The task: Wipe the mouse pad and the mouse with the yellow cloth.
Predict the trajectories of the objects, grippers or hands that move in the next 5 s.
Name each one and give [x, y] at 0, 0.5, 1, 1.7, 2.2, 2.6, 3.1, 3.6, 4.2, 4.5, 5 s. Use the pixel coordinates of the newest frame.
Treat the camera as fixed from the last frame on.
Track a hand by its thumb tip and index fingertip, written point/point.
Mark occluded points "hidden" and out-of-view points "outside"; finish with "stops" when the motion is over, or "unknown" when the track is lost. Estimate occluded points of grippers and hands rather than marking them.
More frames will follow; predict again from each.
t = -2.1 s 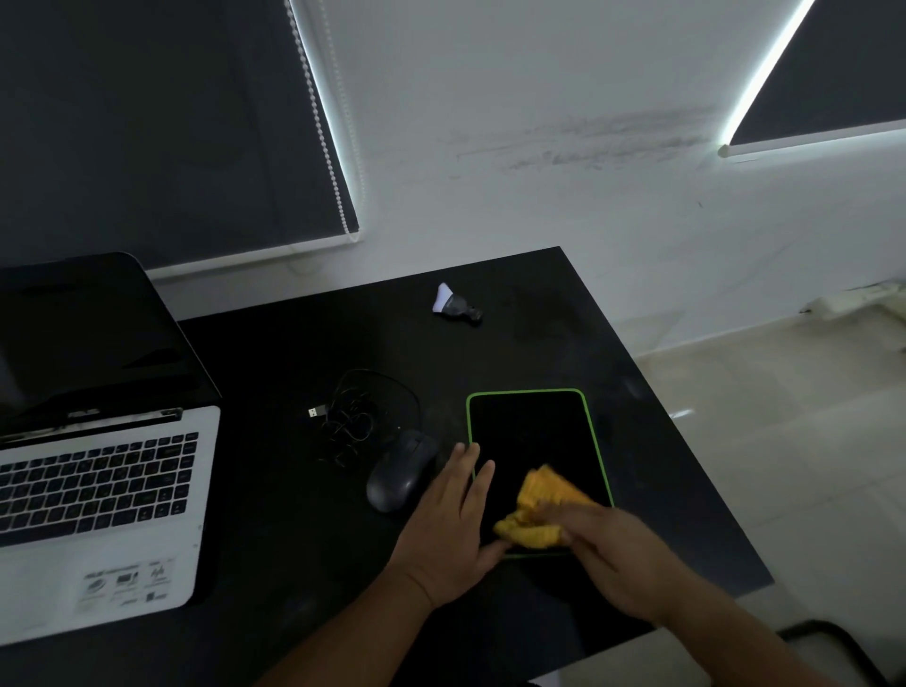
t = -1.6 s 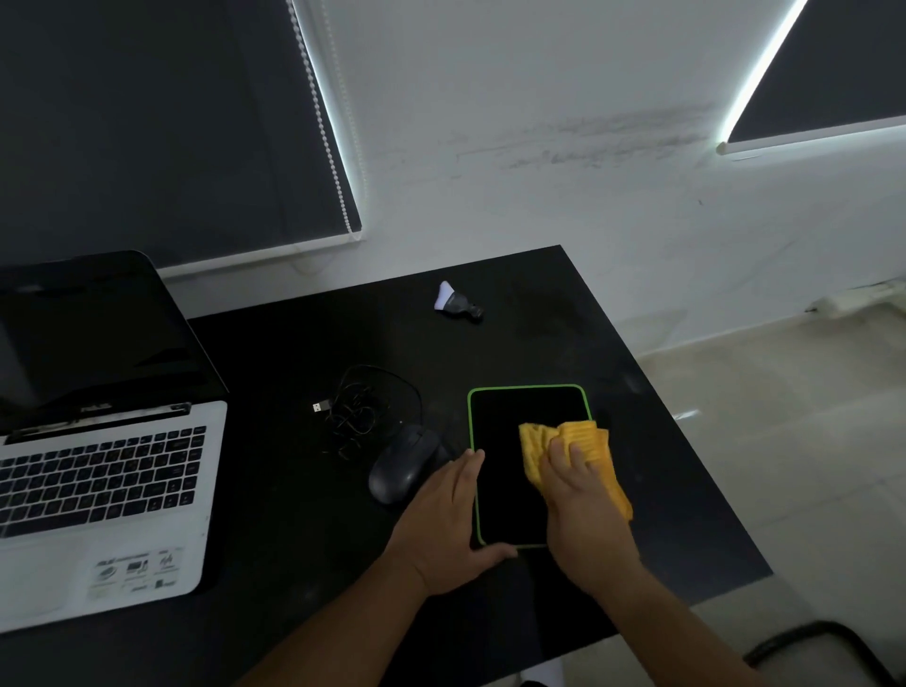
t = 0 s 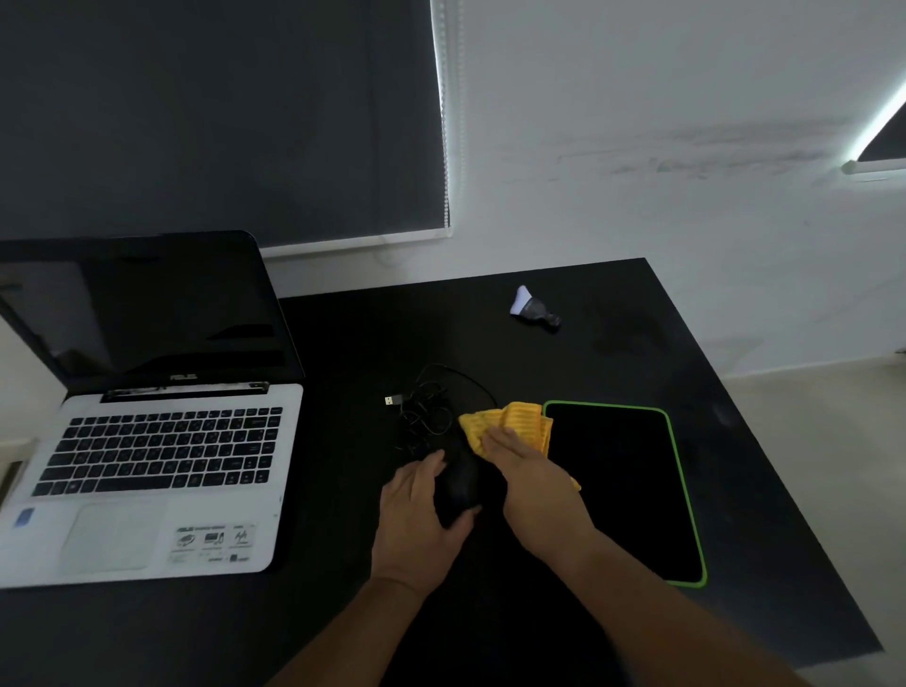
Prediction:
yellow cloth: [510, 429] [486, 423] [482, 433] [487, 452] [505, 457] [521, 449] [523, 461] [492, 458] [498, 432] [488, 460] [499, 494]
black wired mouse: [459, 479] [462, 482] [459, 490] [448, 504] [450, 494] [462, 477] [454, 483] [444, 498] [446, 488] stops
left hand: [477, 507]/[444, 453] [476, 509]/[441, 454] [476, 505]/[440, 451] [467, 502]/[440, 445] [471, 503]/[441, 449] [477, 503]/[439, 448] [473, 502]/[438, 448] [465, 498]/[439, 450] [468, 489]/[434, 445] [460, 497]/[431, 447] [485, 501]/[438, 445]
right hand: [504, 477]/[483, 424] [493, 467]/[463, 428] [473, 485]/[441, 451] [467, 522]/[441, 483] [489, 534]/[476, 488] [495, 503]/[508, 450] [464, 556]/[483, 483] [455, 529]/[455, 477] [460, 470]/[465, 431] [461, 543]/[443, 505] [528, 473]/[526, 469]

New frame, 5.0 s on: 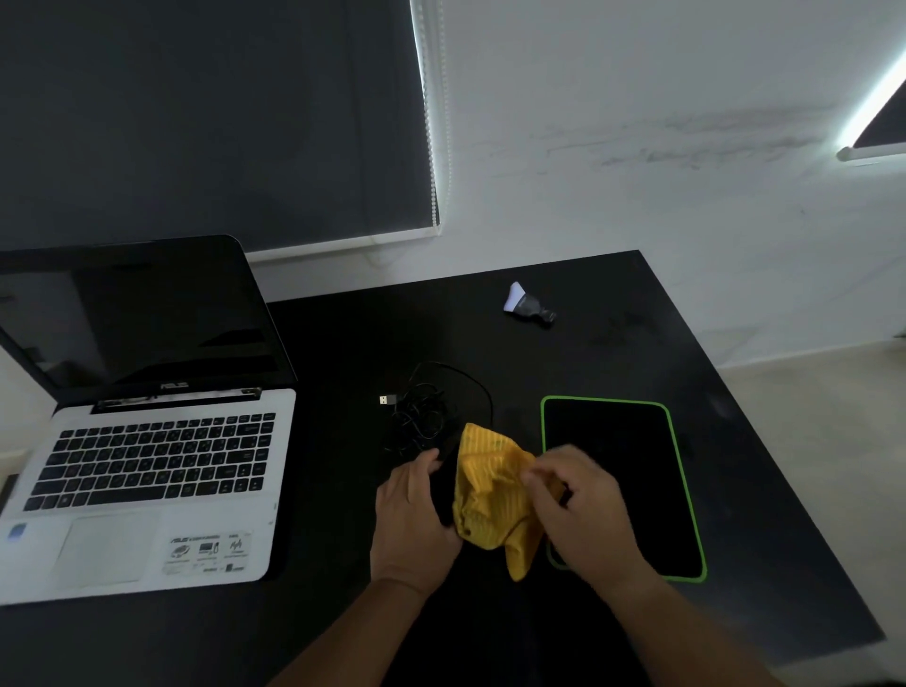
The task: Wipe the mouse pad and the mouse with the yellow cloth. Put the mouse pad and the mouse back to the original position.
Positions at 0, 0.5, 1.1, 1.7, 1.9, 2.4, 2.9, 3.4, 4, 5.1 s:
yellow cloth: [495, 494] [497, 494] [594, 428] [628, 323] [626, 315] [618, 291] stops
black mouse pad with green edge: [620, 483] [620, 483] [620, 483] [620, 483] [620, 483] [620, 483] [620, 483] [610, 483] [626, 494] [355, 586]
black wired mouse: [446, 486] [455, 477] [466, 467] stops
small black brush with pale bristles: [528, 305] [528, 305] [528, 305] [528, 305] [528, 305] [535, 298] stops
left hand: [482, 501]/[434, 446] [489, 512]/[468, 499] [564, 405]/[563, 406] [604, 288]/[595, 286] [602, 278]/[577, 268] [555, 267]/[552, 258] [537, 305]/[538, 288] [550, 455]/[540, 468] [566, 463]/[563, 471] [274, 578]/[277, 582]
right hand: [525, 472]/[522, 468] [520, 479]/[523, 478] [619, 413]/[620, 381] [659, 295]/[662, 281] [655, 286]/[658, 271] [631, 309]/[627, 291] [636, 322]/[627, 298] [671, 448]/[712, 469] [683, 475]/[687, 470] [420, 552]/[422, 544]

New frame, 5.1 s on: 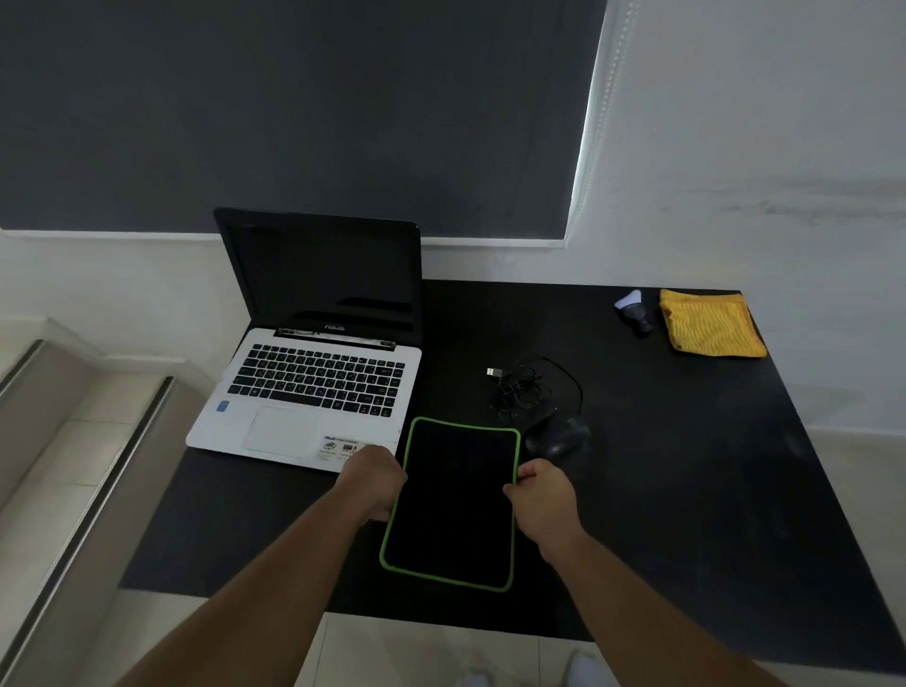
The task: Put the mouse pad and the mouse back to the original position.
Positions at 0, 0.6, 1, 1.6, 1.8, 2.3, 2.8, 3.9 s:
black wired mouse: [558, 436] [555, 426] [544, 433] [543, 419] [510, 427] [445, 486] [455, 489] [458, 495]
left hand: [399, 479]/[400, 482] [462, 404]/[445, 409] [531, 401]/[498, 374] [501, 379]/[496, 376] [465, 382]/[458, 378] [400, 436]/[392, 439] [410, 443]/[395, 422] [447, 396]/[453, 377]
right hand: [508, 490]/[512, 483] [533, 440]/[568, 441] [531, 411]/[579, 418] [518, 442]/[555, 397] [482, 456]/[512, 397] [426, 522]/[445, 448] [446, 495]/[461, 452] [607, 414]/[629, 395]

